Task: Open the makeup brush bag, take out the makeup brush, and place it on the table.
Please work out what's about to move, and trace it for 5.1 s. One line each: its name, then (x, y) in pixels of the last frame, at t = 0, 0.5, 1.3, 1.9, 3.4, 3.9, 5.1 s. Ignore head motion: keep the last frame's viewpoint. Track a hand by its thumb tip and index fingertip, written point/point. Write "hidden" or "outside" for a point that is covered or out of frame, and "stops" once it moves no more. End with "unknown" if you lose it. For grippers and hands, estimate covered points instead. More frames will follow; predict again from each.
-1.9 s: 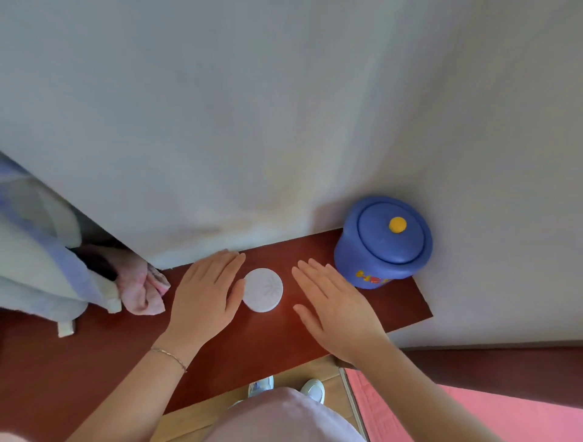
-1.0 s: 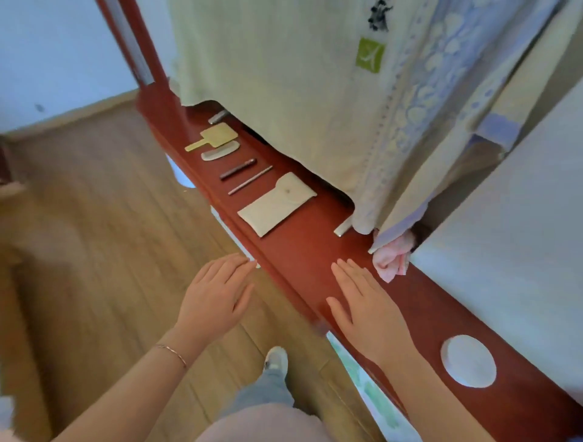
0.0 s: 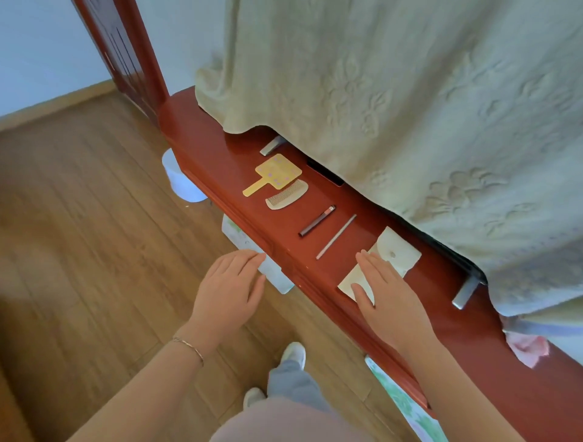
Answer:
dark purple makeup pen: (317, 221) (317, 221) (324, 214) (327, 193) (315, 191) (304, 210) (316, 197)
dark purple pen cap: hidden hidden hidden hidden (334, 188) (344, 197) (335, 206)
left hand: (261, 274)/(261, 260) (303, 223)/(302, 212) (322, 217)/(316, 214) (319, 186)/(322, 183) (313, 195)/(310, 201) (309, 211)/(301, 210) (331, 218)/(319, 216)
right hand: (355, 283)/(356, 257) (349, 234)/(352, 211) (338, 224)/(346, 212) (334, 209)/(334, 203) (346, 184)/(336, 185) (346, 190)/(349, 188) (350, 218)/(352, 229)

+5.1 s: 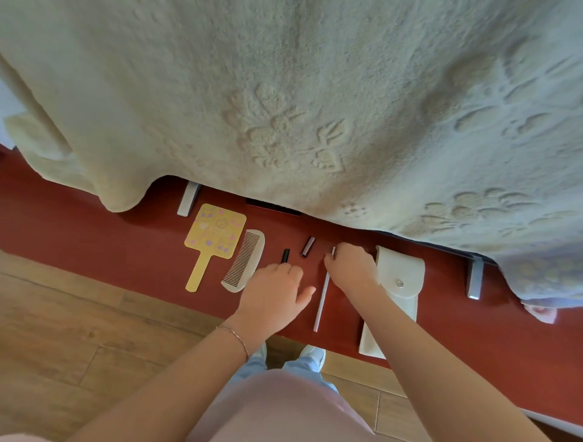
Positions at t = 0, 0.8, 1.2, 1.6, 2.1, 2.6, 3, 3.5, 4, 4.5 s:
dark purple makeup pen: (285, 259) (282, 276) stops
thin white makeup pencil: (324, 290) (311, 303) (310, 283) (314, 270) (333, 293) stops
small white pencil cap: hidden hidden (335, 247) (331, 259) (336, 255) stops
cream makeup brush bag: (395, 299) (395, 299) (395, 299) (395, 299) (395, 299) (402, 320) (406, 330) (400, 341) (388, 338) (380, 350)
left hand: (317, 281)/(298, 277) (311, 314)/(293, 325) (313, 287)/(300, 287) (317, 283)/(299, 283) (354, 296)/(339, 298) (383, 308)/(369, 293) (383, 293)/(373, 279) (374, 317)/(374, 292) (366, 308)/(367, 284) (361, 318)/(365, 293)
right hand: (330, 251)/(336, 260) (361, 226)/(354, 242) (331, 247)/(336, 262) (334, 243)/(340, 261) (383, 298)/(390, 259) (396, 301)/(397, 274) (402, 287)/(393, 280) (435, 264)/(456, 247) (381, 281)/(387, 267) (407, 266)/(403, 265)

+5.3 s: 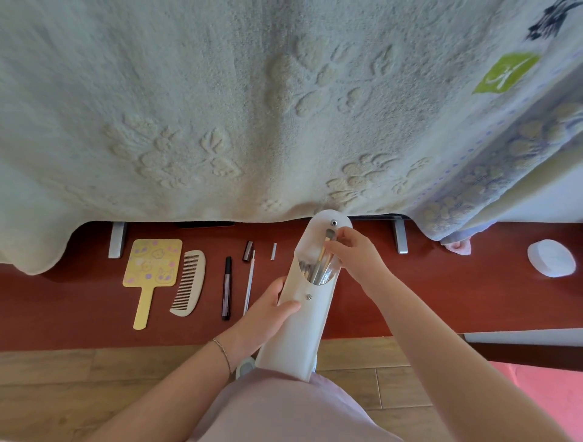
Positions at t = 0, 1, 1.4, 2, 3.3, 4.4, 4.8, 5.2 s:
cream makeup brush bag: (299, 314) (285, 313) (297, 316) (279, 312) (287, 311) (301, 298) (306, 292) (308, 287)
makeup brush in clear sleeve: (324, 258) (349, 289) (347, 283) stops
makeup brush in clear sleeve: hidden (297, 247) (312, 244) (345, 262) (368, 270) stops
left hand: (303, 298)/(304, 280) (286, 295)/(289, 280) (296, 298)/(297, 280) (277, 296)/(277, 278) (263, 265)/(290, 272) (305, 268)/(304, 261) (308, 264)/(307, 258) (299, 268)/(300, 252)
right hand: (326, 244)/(329, 249) (362, 254)/(364, 245) (304, 253)/(313, 262) (355, 238)/(353, 247) (308, 284)/(290, 279) (303, 272)/(305, 265) (308, 266)/(313, 258) (308, 262)/(315, 255)

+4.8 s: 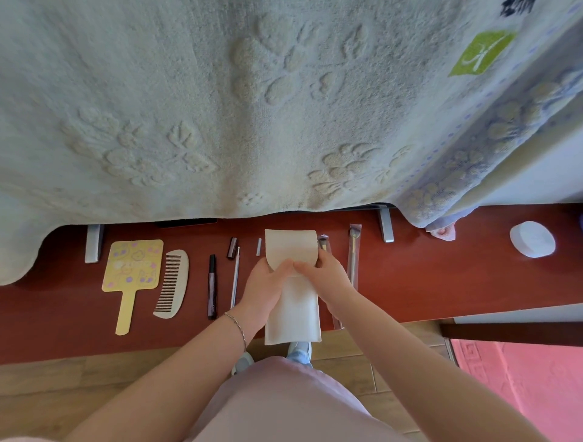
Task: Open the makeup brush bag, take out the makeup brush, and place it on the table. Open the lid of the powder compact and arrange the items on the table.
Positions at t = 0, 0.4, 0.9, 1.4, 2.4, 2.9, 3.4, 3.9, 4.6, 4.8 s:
white round powder compact: (532, 240) (532, 240) (532, 240) (532, 240) (532, 240) (532, 240) (528, 239) (543, 247) (547, 257) (544, 270)
left hand: (294, 258)/(293, 252) (284, 263)/(286, 246) (306, 253)/(314, 238) (456, 323)/(455, 305) (529, 271)/(517, 260) (491, 249)/(496, 233) (513, 255)/(504, 239) (525, 225)/(549, 237) (519, 232)/(542, 244) (520, 241)/(548, 262)
right hand: (293, 260)/(299, 252) (294, 256)/(302, 249) (348, 262)/(353, 248) (501, 388)/(521, 371) outside (560, 285)/(565, 265) (530, 253)/(538, 212) (570, 261)/(560, 218) outside/(557, 232) outside/(570, 234)

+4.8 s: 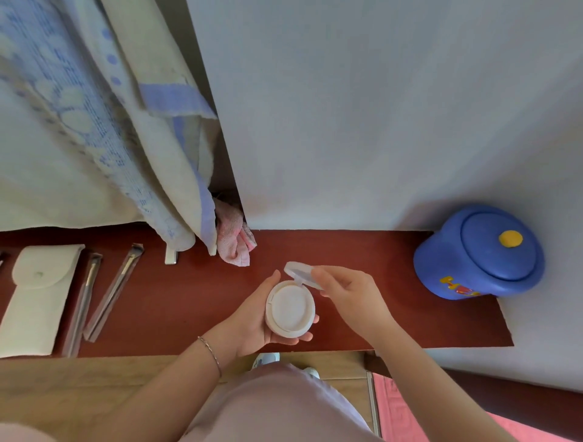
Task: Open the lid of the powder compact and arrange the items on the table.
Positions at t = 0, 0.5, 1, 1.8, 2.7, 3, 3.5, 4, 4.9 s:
white round powder compact: (291, 307) (205, 311) (162, 299) stops
left hand: (277, 271)/(313, 298) (177, 320)/(186, 312) (125, 309)/(144, 293) (63, 324)/(85, 305) outside outside outside outside outside
right hand: (313, 269)/(303, 268) (226, 269)/(231, 287) (166, 258)/(188, 284) (113, 335)/(151, 310) (96, 370)/(111, 332) outside/(13, 304) outside outside outside

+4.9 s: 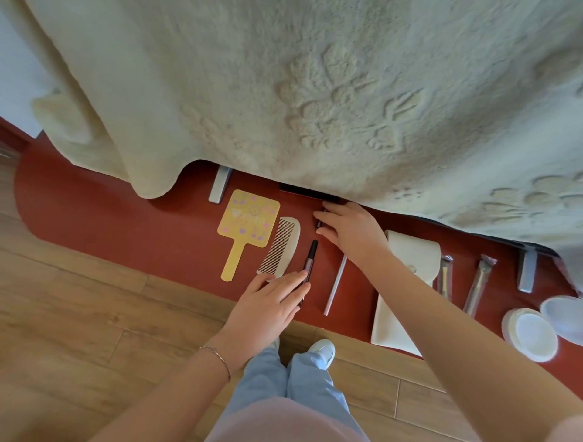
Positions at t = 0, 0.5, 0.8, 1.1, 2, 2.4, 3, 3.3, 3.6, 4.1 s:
thin white makeup pencil: (336, 283) (336, 283) (336, 283) (336, 283) (343, 267) (341, 271) (347, 268) stops
small white pencil cap: hidden hidden (371, 249) (372, 244) (355, 232) (349, 228) stops
cream makeup brush bag: (404, 290) (404, 290) (404, 290) (404, 290) (404, 290) (404, 290) (404, 290) (404, 290) (398, 284) (387, 282)
left hand: (298, 309)/(307, 286) (302, 312)/(307, 283) (290, 285)/(286, 272) (292, 293)/(287, 278) (319, 314)/(338, 300) (320, 321)/(338, 305) (319, 317)/(335, 296) (340, 321)/(351, 294) (366, 332)/(363, 305) (336, 301)/(338, 279)
right hand: (323, 243)/(321, 225) (332, 230)/(328, 210) (379, 241)/(372, 237) (377, 234)/(373, 228) (360, 238)/(363, 233) (352, 239)/(355, 232) (382, 230)/(382, 212) (393, 304)/(406, 265) (372, 305)/(397, 275) (364, 294)/(393, 262)

